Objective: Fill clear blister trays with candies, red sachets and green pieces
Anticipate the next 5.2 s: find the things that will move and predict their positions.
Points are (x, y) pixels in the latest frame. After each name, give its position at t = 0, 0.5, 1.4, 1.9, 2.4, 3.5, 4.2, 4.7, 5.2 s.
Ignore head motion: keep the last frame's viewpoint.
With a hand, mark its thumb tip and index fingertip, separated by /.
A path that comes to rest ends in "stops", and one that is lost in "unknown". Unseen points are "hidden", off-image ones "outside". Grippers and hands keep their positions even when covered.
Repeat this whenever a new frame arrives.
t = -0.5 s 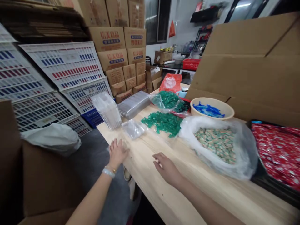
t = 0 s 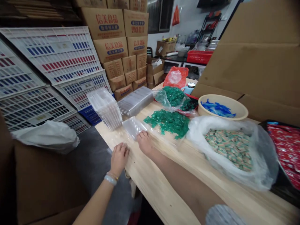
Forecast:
stack of clear blister trays: (99, 98) (99, 98) (100, 99) (169, 148) outside outside outside outside outside
left hand: (129, 150)/(129, 147) (141, 143)/(139, 137) (99, 116)/(90, 113) (172, 149)/(172, 139) outside outside outside outside outside
right hand: (139, 139)/(137, 138) (206, 157)/(201, 153) (96, 110)/(106, 97) (167, 174)/(176, 150) outside outside outside outside outside

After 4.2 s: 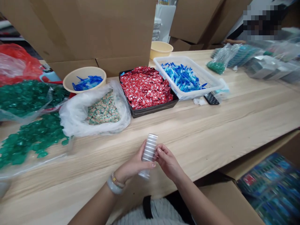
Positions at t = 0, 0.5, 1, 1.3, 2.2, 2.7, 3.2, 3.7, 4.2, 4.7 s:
stack of clear blister trays: (149, 154) (153, 153) (141, 147) (156, 141) (157, 138) (183, 143) (178, 150) (172, 145) (168, 153) (129, 143)
clear blister tray: hidden hidden (165, 161) (188, 129) (187, 113) stops
clear blister tray: hidden hidden hidden hidden (194, 151) (194, 128) stops
left hand: (157, 164)/(149, 140) (161, 164)/(154, 140) (150, 153)/(141, 134) (166, 144)/(154, 131) (171, 139)/(160, 129) unknown
right hand: (158, 149)/(158, 151) (157, 154)/(160, 156) (175, 174)/(174, 160) (185, 133)/(188, 128) (208, 154)/(210, 159) (202, 138)/(201, 138) (185, 144)/(184, 150) (230, 159)/(231, 162) (183, 147)/(179, 148) (176, 134)/(177, 138)

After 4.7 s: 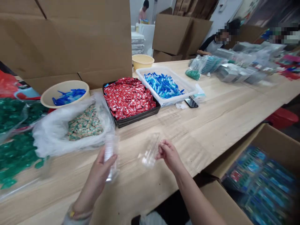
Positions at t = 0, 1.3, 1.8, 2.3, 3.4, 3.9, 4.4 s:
stack of clear blister trays: (111, 156) (120, 177) (128, 170) (131, 178) (125, 191) (109, 204) (111, 204)
clear blister tray: (151, 150) (148, 128) stops
left hand: (123, 152)/(118, 143) (127, 185)/(126, 167) (137, 169)/(135, 158) (140, 183)/(139, 166) (135, 197)/(135, 173) (107, 197)/(112, 178) (109, 219)/(117, 202)
right hand: (157, 141)/(159, 144) (121, 177)/(127, 179) (162, 158)/(165, 160) (137, 172)/(139, 171) (131, 182)/(133, 180) (119, 189)/(124, 194) (130, 152)/(132, 155)

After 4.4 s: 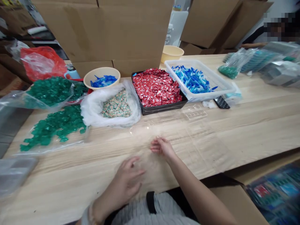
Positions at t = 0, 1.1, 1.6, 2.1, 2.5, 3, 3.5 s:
plastic bag of wrapped candies: (112, 105) (116, 112) (119, 113) (114, 107) (121, 106) (117, 109) (117, 109)
beige bowl of blue pieces: (102, 79) (102, 79) (103, 84) (92, 74) (97, 76) (96, 76) (103, 82)
large flattened cardboard box: (105, 31) (105, 31) (105, 31) (105, 31) (105, 31) (119, 22) (119, 16)
left hand: (139, 182)/(146, 172) (109, 99)/(108, 98) (112, 103)/(110, 102) (89, 79)/(93, 84) (87, 66)/(93, 70) (87, 72)/(94, 79) (90, 84)/(91, 88)
right hand: (156, 136)/(156, 140) (114, 88)/(115, 82) (118, 81)/(120, 82) unknown

